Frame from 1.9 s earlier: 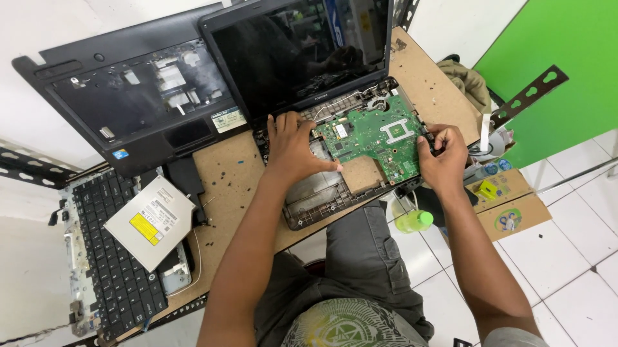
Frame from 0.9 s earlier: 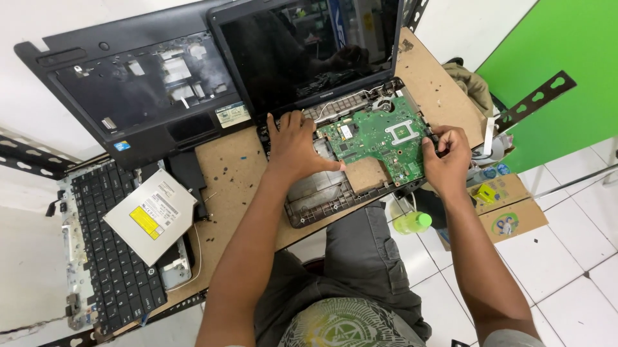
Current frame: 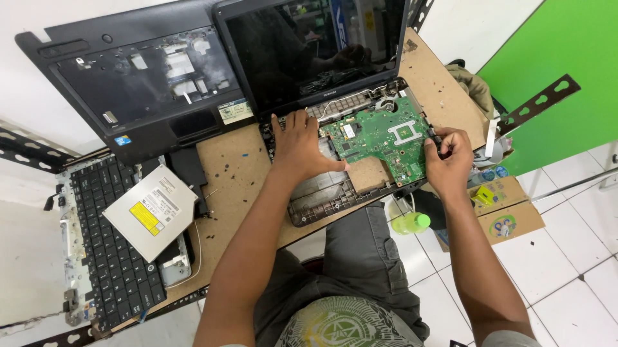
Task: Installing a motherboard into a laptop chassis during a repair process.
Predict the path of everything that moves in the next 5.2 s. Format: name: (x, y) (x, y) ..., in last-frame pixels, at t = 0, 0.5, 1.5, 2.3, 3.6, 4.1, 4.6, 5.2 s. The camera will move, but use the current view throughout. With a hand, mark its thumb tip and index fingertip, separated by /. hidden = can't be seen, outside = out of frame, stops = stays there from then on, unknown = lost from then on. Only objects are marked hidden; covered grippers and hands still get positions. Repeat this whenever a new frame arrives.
red-handled screwdriver: (439, 146) (439, 146) (440, 146) (439, 144) (426, 77) (430, 74) (434, 69) (427, 70)
left hand: (351, 167)/(316, 130) (350, 169)/(316, 130) (352, 163)/(332, 122) (349, 165)/(336, 122) (346, 163)/(338, 127) stops
right hand: (432, 139)/(445, 153) (431, 139)/(445, 155) (432, 138)/(445, 154) (431, 138)/(444, 151) (404, 91)/(424, 86) (409, 88)/(429, 90) (421, 92)/(430, 86) (411, 91)/(427, 87)

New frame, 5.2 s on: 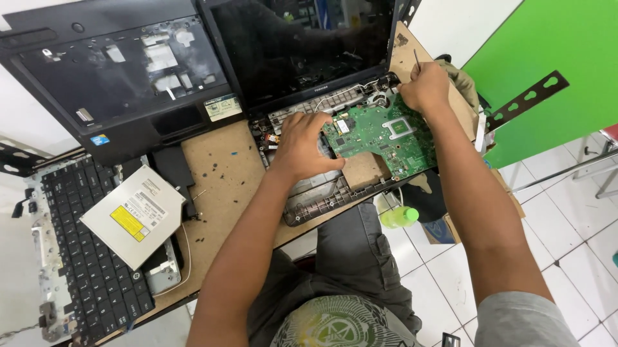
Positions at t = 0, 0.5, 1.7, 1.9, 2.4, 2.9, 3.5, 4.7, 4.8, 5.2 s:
red-handled screwdriver: (418, 67) (415, 68) (443, 130) (442, 130) (443, 129) (452, 134) (444, 128) stops
right hand: (402, 88)/(419, 84) (410, 91)/(415, 86) (460, 115)/(435, 122) (460, 114)/(431, 121) (461, 114)/(432, 121) (464, 111)/(436, 121) (462, 114)/(438, 130) (462, 110)/(432, 121) (462, 108)/(440, 134) (466, 112)/(440, 136)

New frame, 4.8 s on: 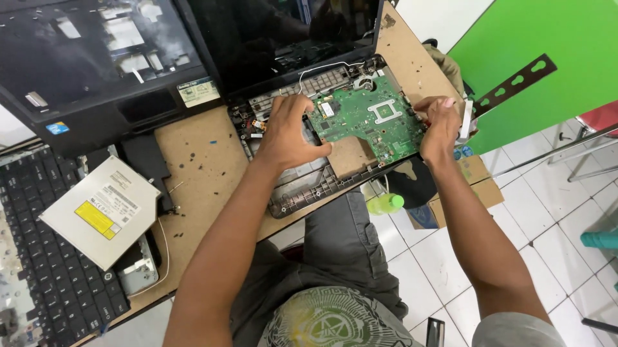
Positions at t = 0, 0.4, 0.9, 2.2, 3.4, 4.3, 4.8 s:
red-handled screwdriver: (430, 120) (430, 119) (437, 110) (444, 107) (414, 54) (413, 55) (405, 48)
right hand: (451, 94)/(428, 121) (454, 98)/(427, 123) (421, 99)/(425, 120) (416, 107)/(436, 118) (398, 77)/(409, 76) (400, 78)/(408, 79) (411, 85)/(404, 70)

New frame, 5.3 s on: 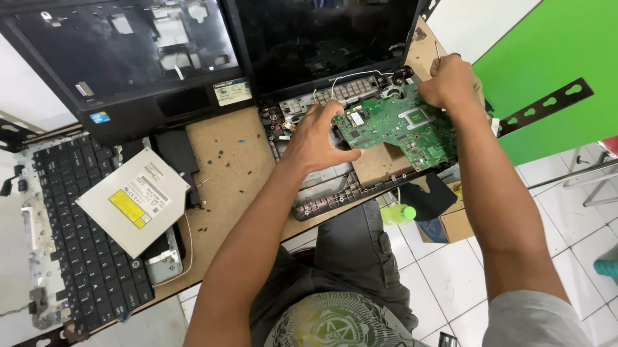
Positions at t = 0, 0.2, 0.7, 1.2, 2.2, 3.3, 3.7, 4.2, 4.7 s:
green laptop motherboard: (395, 123) (395, 126) (392, 127) (394, 126) (408, 120) (408, 87) (401, 86) stops
red-handled screwdriver: (438, 60) (435, 62) (435, 63) (434, 66) (436, 61) (451, 108) (447, 108) stops
left hand: (359, 154)/(342, 116) (359, 158)/(343, 119) (356, 158)/(343, 118) (356, 155)/(343, 117) (367, 144)/(347, 109) (336, 110)/(329, 125) (332, 107)/(323, 130) stops
right hand: (443, 91)/(442, 79) (435, 89)/(438, 79) (426, 87)/(432, 85) (417, 84)/(439, 85) (423, 90)/(436, 83) (445, 99)/(439, 104) (439, 100)/(430, 95) (438, 102)/(432, 90) (438, 103)/(428, 99)

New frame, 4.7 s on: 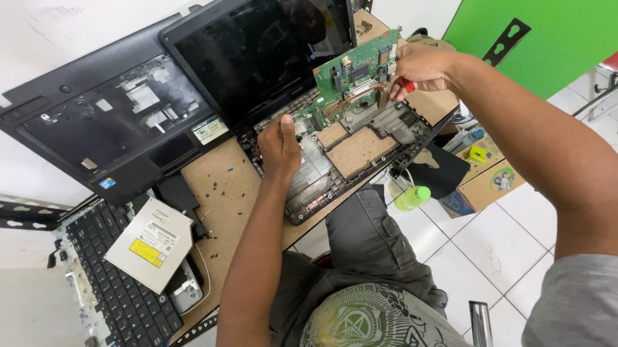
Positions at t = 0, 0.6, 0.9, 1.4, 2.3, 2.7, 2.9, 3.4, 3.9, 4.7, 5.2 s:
green laptop motherboard: (351, 81) (350, 82) (350, 82) (355, 81) (375, 100) (373, 126) (371, 123) (367, 124) stops
red-handled screwdriver: (408, 85) (405, 85) (406, 87) (407, 83) (413, 46) (415, 59) (410, 58) (400, 65) (397, 72) (398, 74) (396, 68)
left hand: (287, 119)/(289, 141) (285, 119)/(289, 141) (286, 119)/(289, 141) (287, 121)/(290, 142) (328, 138)/(316, 124) (344, 169)/(325, 127) (343, 162)/(325, 120) (345, 162)/(326, 119) (349, 164)/(335, 119) (332, 98)/(331, 100) (345, 98)/(343, 90)
right hand: (396, 82)/(388, 81) (393, 83)/(385, 80) (393, 82)/(394, 66) (396, 80)/(387, 77) (394, 77)/(418, 63) (390, 81)/(409, 79) (384, 80)/(403, 76) (388, 80)/(399, 79) (385, 83)/(396, 83) stops

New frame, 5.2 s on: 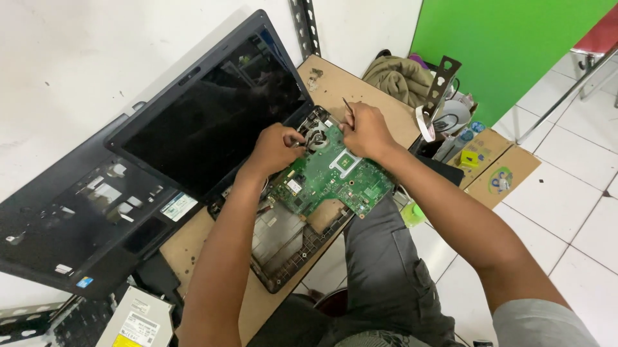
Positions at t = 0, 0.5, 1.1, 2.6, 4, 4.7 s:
red-handled screwdriver: (351, 112) (348, 104) (339, 98) (336, 103) (346, 103) (338, 99)
left hand: (306, 151)/(303, 142) (302, 138)/(307, 134) (302, 140)/(302, 136) (293, 148)/(293, 141) (321, 118)/(322, 119) (323, 118)/(318, 122)
right hand: (343, 128)/(354, 126) (343, 125)/(350, 123) (337, 124)/(344, 120) (339, 129)/(342, 125) (340, 124)/(346, 123) (341, 122)/(343, 117)

